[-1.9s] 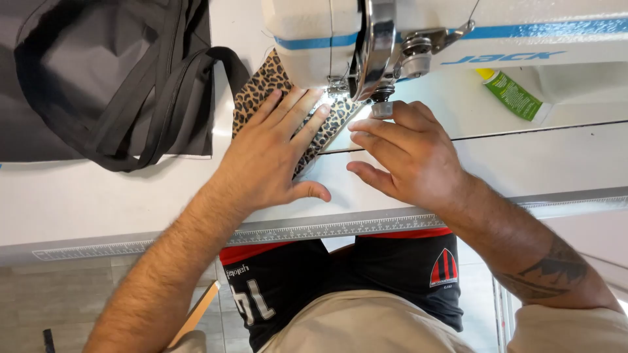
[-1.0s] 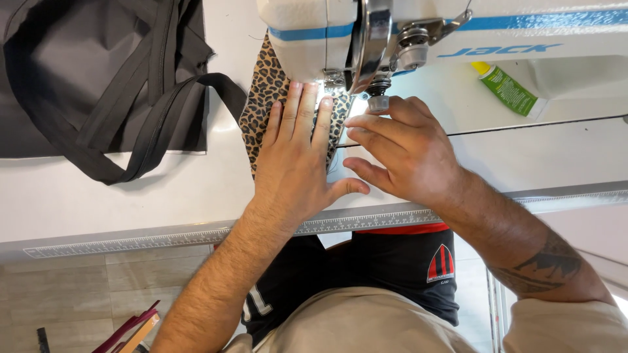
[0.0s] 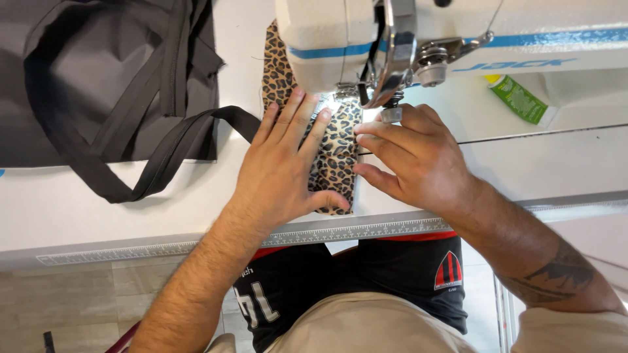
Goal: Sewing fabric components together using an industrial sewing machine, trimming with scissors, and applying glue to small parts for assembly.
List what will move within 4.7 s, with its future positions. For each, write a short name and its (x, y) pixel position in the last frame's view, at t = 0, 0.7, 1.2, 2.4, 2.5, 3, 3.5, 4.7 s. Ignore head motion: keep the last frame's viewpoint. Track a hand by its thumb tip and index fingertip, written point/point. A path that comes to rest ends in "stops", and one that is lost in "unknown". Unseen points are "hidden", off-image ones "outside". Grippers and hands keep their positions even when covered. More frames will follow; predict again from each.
leopard-print fabric piece with round label: (314, 120) (320, 112) (322, 105) (315, 101) stops
left hand: (355, 211)/(326, 111) (387, 197)/(329, 108) (383, 164)/(331, 105) (393, 185)/(336, 107) (388, 173)/(336, 105) (358, 199)/(309, 98) (349, 202)/(318, 104) (390, 191)/(324, 102)
right hand: (352, 167)/(360, 140) (353, 170)/(360, 141) (355, 172)/(361, 139) (354, 170)/(362, 139) (353, 170)/(361, 138) (353, 169)/(363, 138) (375, 150)/(381, 123) (381, 144)/(383, 120)

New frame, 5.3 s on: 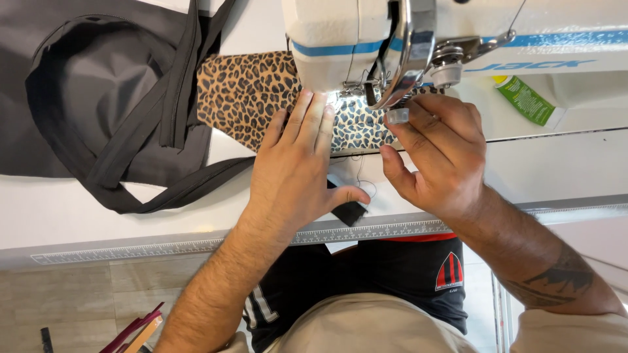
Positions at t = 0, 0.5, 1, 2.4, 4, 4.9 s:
leopard-print fabric piece with round label: (319, 102) (318, 104) (317, 105) (317, 107) (321, 114) (261, 198)
long black fabric strap: (149, 142) (149, 142) (149, 142) (149, 142) (158, 82) (145, 102)
left hand: (374, 202)/(326, 107) (384, 194)/(329, 105) (386, 189)/(329, 104) (385, 185)/(330, 103) (295, 97)/(278, 58) (231, 186)/(223, 183)

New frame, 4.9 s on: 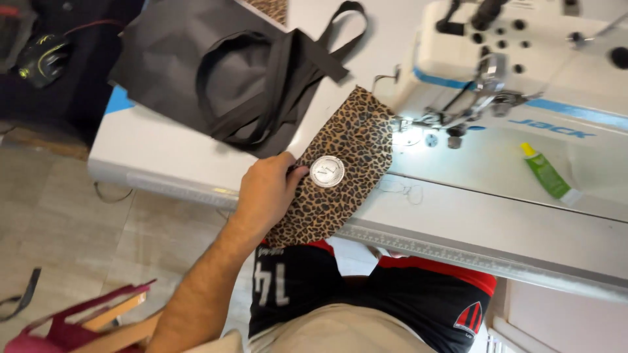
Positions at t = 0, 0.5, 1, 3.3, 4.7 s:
leopard-print fabric piece with round label: (332, 175) (311, 164) stops
left hand: (299, 169)/(290, 167) (280, 160)/(265, 143) outside outside outside

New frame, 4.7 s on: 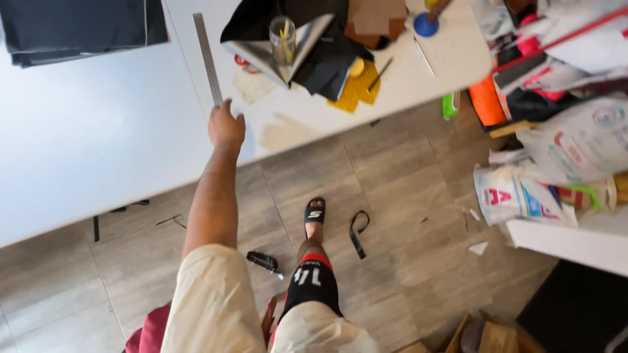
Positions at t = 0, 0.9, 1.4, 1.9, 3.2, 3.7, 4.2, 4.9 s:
red-handled scissors: (247, 65) (247, 65) (235, 82) (219, 103) outside outside outside outside
left hand: (241, 119)/(231, 105) (252, 64)/(238, 30) (243, 64)/(231, 44) (231, 109)/(215, 108) outside outside outside outside

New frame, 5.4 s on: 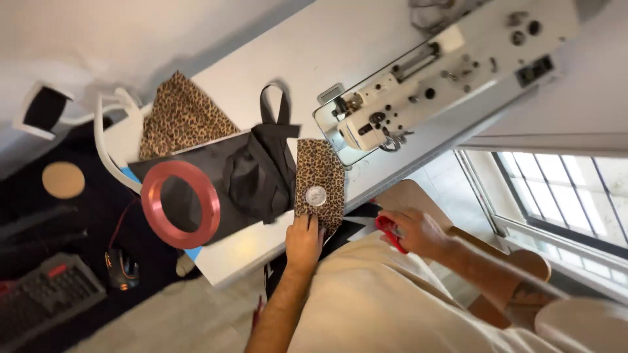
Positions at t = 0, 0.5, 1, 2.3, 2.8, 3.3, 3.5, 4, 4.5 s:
leopard-print fabric piece with round label: (319, 191) (321, 195) (320, 197) (338, 187) (339, 187) (339, 187) (338, 184) (344, 185) (335, 183)
red-handled scissors: (381, 227) (378, 192) (377, 177) (386, 177) (380, 173) (380, 172) (382, 183) (400, 230) (406, 211)
left hand: (320, 230)/(314, 219) (307, 213)/(309, 207) (308, 224)/(310, 215) (343, 186)/(345, 191) unknown
right hand: (380, 235)/(379, 214) (385, 204)/(380, 184) (394, 190)/(380, 169) (407, 186)/(396, 165) (404, 180)/(393, 164) (404, 177)/(393, 163) (402, 186)/(393, 173) (421, 218)/(404, 216) (422, 218)/(406, 205)

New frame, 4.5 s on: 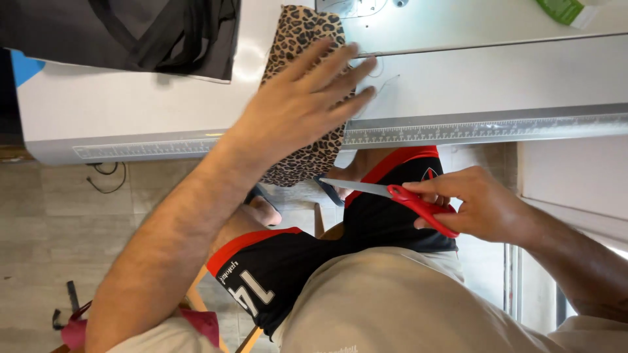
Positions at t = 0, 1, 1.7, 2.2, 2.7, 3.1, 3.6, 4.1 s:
leopard-print fabric piece with round label: (306, 98) (259, 129) (198, 182) (271, 233) (348, 252) (379, 109) (386, 115) (378, 102)
red-handled scissors: (394, 193) (367, 158) (444, 127) (519, 12) (529, 11) stops
left hand: (304, 108)/(365, 90) (282, 138)/(289, 144) (209, 177)/(214, 181) (210, 249)/(225, 238) (320, 269)/(317, 248) (244, 181)/(245, 188) (357, 234)/(358, 229) (347, 170)/(346, 167)
right hand: (418, 227)/(401, 187) (387, 192)/(381, 164) (462, 167)/(461, 124) (549, 66)/(549, 48) (372, 236)/(367, 215) (431, 145)/(435, 127) (424, 129)/(435, 121) (412, 104)/(422, 96)

